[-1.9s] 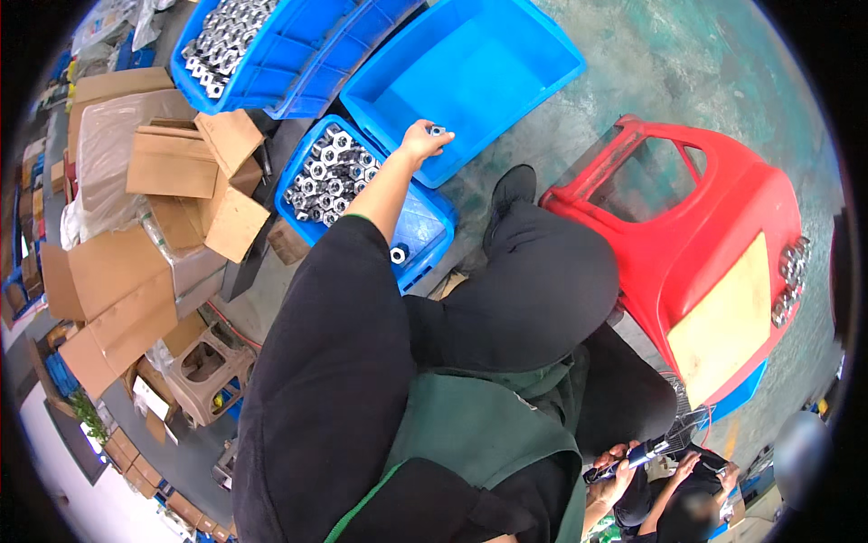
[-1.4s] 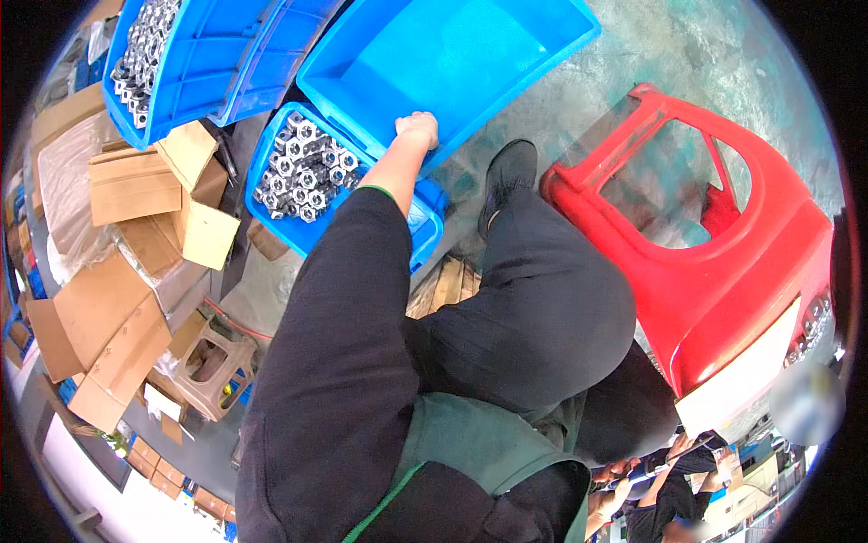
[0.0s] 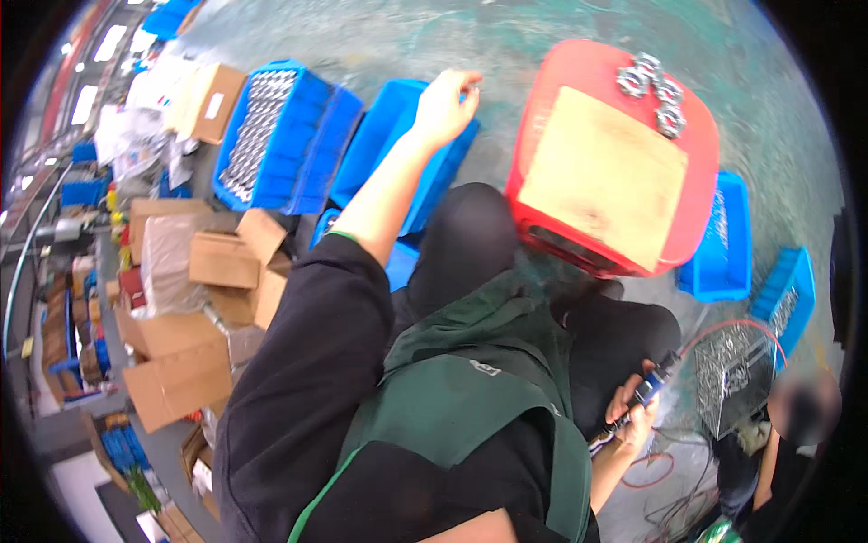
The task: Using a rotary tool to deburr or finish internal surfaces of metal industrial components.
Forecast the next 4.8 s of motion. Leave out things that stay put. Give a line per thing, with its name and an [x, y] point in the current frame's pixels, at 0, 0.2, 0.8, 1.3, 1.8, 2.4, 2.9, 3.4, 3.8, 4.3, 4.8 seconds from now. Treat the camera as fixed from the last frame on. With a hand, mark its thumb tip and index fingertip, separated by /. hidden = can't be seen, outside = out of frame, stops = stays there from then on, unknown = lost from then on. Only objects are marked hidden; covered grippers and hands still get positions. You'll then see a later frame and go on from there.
metal hex nut: [632, 81] [632, 81] [632, 81] [632, 81] [632, 81] [613, 77] [591, 144] [565, 178] [566, 180] [576, 194] [575, 198]
blue pneumatic filing tool: [648, 387] [648, 384] [672, 369] [671, 361] [641, 355] [629, 365] [613, 326] [601, 302] [607, 313] [608, 314] [604, 307]
left hand: [473, 98]/[474, 82] [412, 192]/[405, 176] [401, 243]/[387, 222] [404, 248]/[388, 233] [399, 165]/[393, 144] [613, 96]/[610, 75] [577, 125]/[589, 131] [567, 190]/[565, 169] [568, 195]/[564, 171] [563, 212]/[566, 185] [560, 216]/[568, 187]
right hand: [638, 408]/[644, 358] [640, 404]/[647, 355] [664, 383]/[670, 348] [662, 373]/[670, 343] [633, 381]/[636, 333] [602, 384]/[626, 341] [581, 348]/[621, 298] [577, 317]/[613, 285] [591, 322]/[623, 288] [605, 322]/[626, 292] [604, 319]/[622, 287]

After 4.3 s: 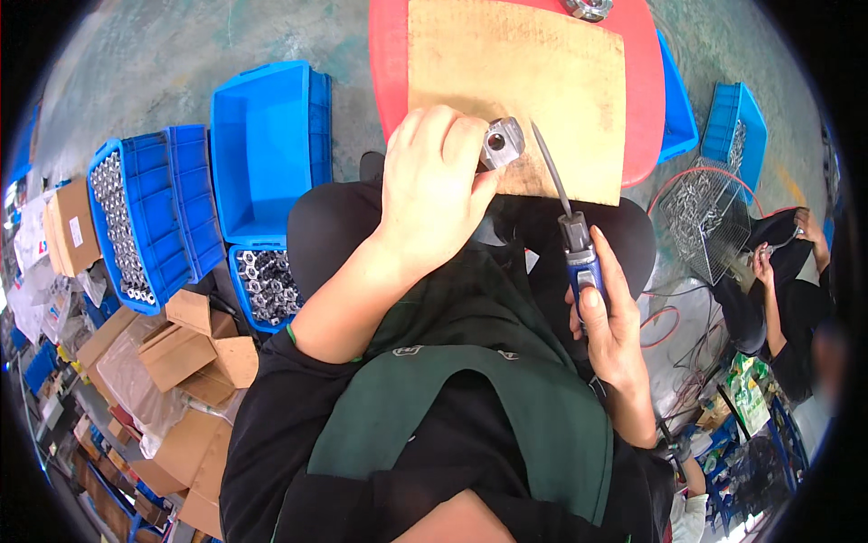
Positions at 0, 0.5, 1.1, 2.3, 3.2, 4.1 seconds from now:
metal hex nut: [498, 143] [498, 149] [498, 148] [496, 141] [506, 130] [518, 151]
blue pneumatic filing tool: [583, 269] [576, 260] [566, 237] [571, 251] [580, 237] [566, 223]
left hand: [486, 163]/[478, 133] [483, 169]/[484, 136] [487, 164]/[486, 136] [493, 156]/[477, 131] [501, 152]/[490, 117] [507, 165]/[501, 139]
right hand: [584, 286]/[594, 230] [581, 279]/[588, 224] [569, 255]/[572, 202] [579, 267]/[579, 215] [587, 250]/[588, 196] [571, 241]/[574, 192]

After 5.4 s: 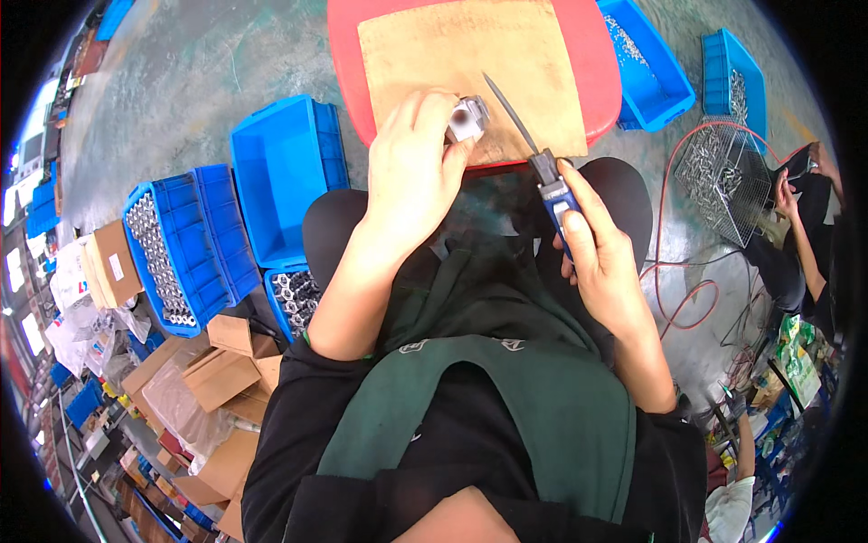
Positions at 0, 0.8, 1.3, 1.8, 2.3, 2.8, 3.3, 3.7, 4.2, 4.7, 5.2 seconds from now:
metal hex nut: [465, 119] [480, 133] [478, 134] [476, 129] [472, 129] [463, 122] [478, 121] stops
blue pneumatic filing tool: [557, 201] [534, 182] [542, 194] [564, 231] [561, 225] [550, 184] [566, 227] [540, 176] [544, 182] [563, 220] [562, 212]
left hand: [475, 139]/[453, 108] [479, 144]/[462, 125] [477, 147]/[460, 126] [478, 141]/[458, 121] [476, 141]/[456, 122] [470, 135]/[450, 109] [482, 132]/[459, 106] [485, 137]/[464, 117] stops
right hand: [567, 214]/[562, 167] [543, 202]/[536, 161] [548, 210]/[546, 164] [570, 241]/[567, 190] [562, 239]/[561, 193] [555, 201]/[555, 160] [574, 242]/[572, 191] [548, 195]/[547, 149] [553, 199]/[550, 153] [569, 232]/[569, 188] [564, 223]/[564, 180]

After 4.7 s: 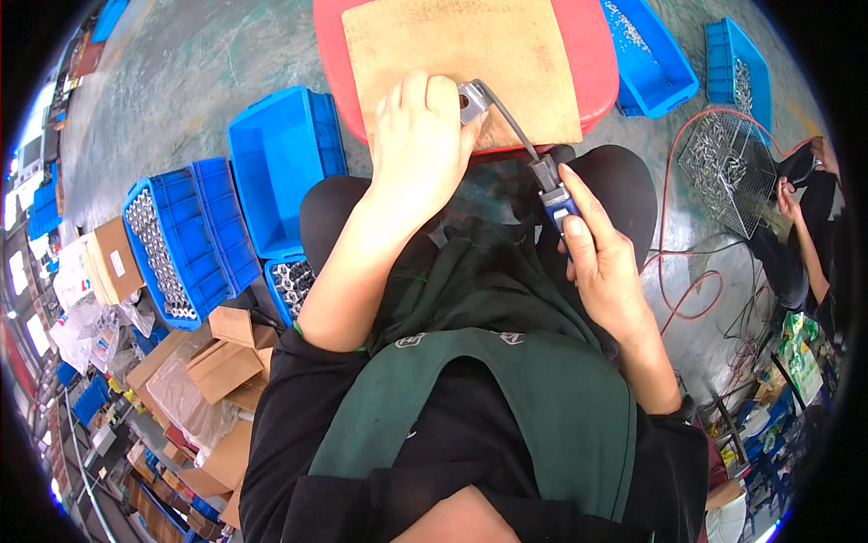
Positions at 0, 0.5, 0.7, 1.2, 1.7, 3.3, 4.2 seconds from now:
blue pneumatic filing tool: [559, 206] [558, 199] [541, 168] [553, 198] [563, 168] [545, 152] [561, 210]
right hand: [566, 220]/[565, 173] [561, 210]/[560, 165] [549, 184]/[546, 139] [558, 211]/[555, 167] [575, 175]/[563, 132] [550, 170]/[546, 131] [569, 218]/[565, 171]

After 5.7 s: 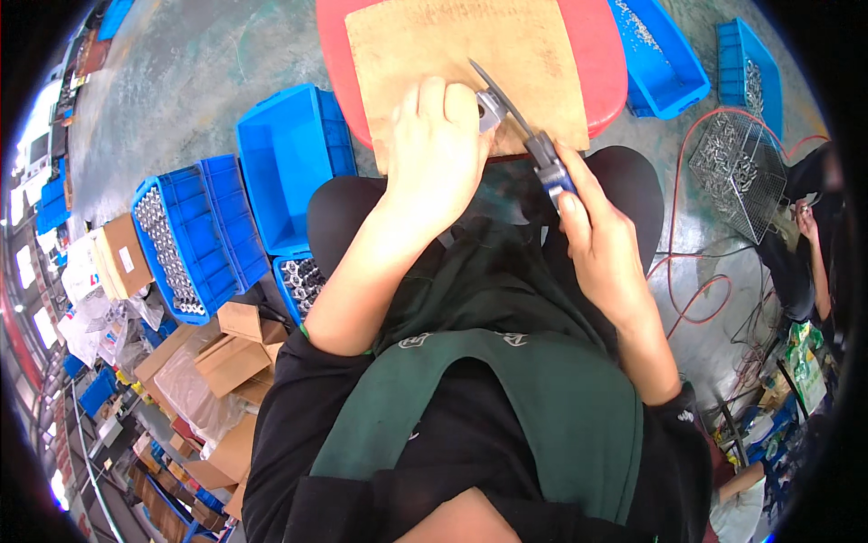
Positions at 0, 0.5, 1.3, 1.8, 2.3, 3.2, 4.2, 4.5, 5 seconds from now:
metal hex nut: [488, 110] [489, 105] [485, 106] [491, 111] [488, 106] [480, 96] [491, 111] [493, 120] [566, 256]
blue pneumatic filing tool: [555, 181] [544, 148] [562, 194] [561, 164] [583, 220] [593, 206] [570, 201] [578, 159] [600, 218]
left hand: [487, 125]/[463, 106] [490, 121]/[466, 103] [486, 120]/[462, 103] [484, 125]/[465, 102] [489, 121]/[465, 100] [488, 112]/[463, 94] [487, 125]/[471, 105] [484, 137]/[478, 115] [545, 252]/[562, 246]
right hand: [560, 198]/[564, 150] [553, 168]/[557, 120] [565, 210]/[568, 166] [570, 180]/[565, 132] [591, 229]/[589, 180] [587, 224]/[599, 163] [565, 217]/[571, 166] [565, 184]/[574, 136] [572, 261]/[573, 206]

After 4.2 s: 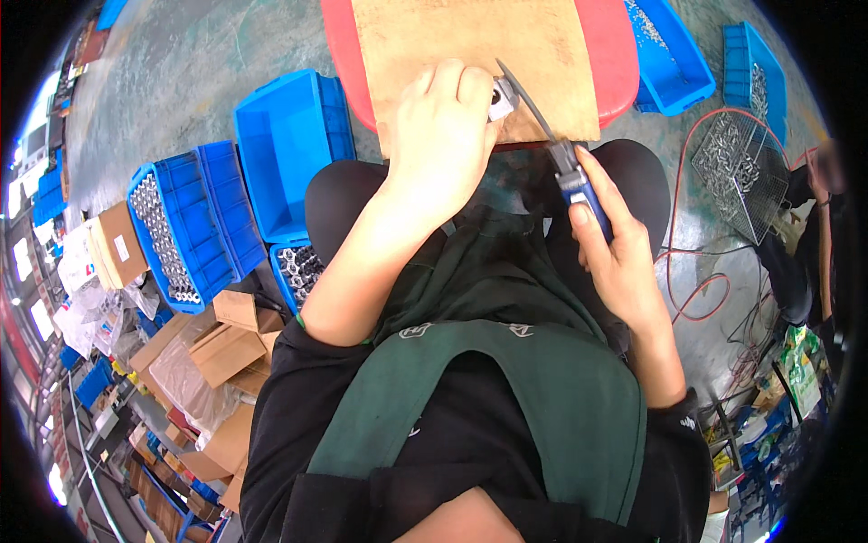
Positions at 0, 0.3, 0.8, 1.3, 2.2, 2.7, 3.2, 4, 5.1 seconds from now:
metal hex nut: [500, 98] [503, 107] [574, 246] [544, 243] [486, 101] [496, 105] [489, 103] [499, 109] [507, 116]
blue pneumatic filing tool: [578, 191] [586, 149] [609, 209] [608, 215] [584, 233] [562, 173] [557, 163] [579, 237] [559, 185]
left hand: [495, 112]/[481, 91] [492, 124]/[488, 101] [552, 242]/[571, 235] [555, 258]/[556, 203] [481, 115]/[465, 84] [485, 123]/[475, 86] [478, 120]/[469, 88] [487, 125]/[480, 97] [492, 131]/[483, 103]
right hand: [572, 207]/[578, 157] [574, 174]/[582, 127] [582, 251]/[582, 196] [576, 264]/[596, 184] [586, 245]/[590, 187] [583, 233]/[581, 178] [566, 179]/[563, 128] [582, 249]/[585, 195] [587, 250]/[588, 195]

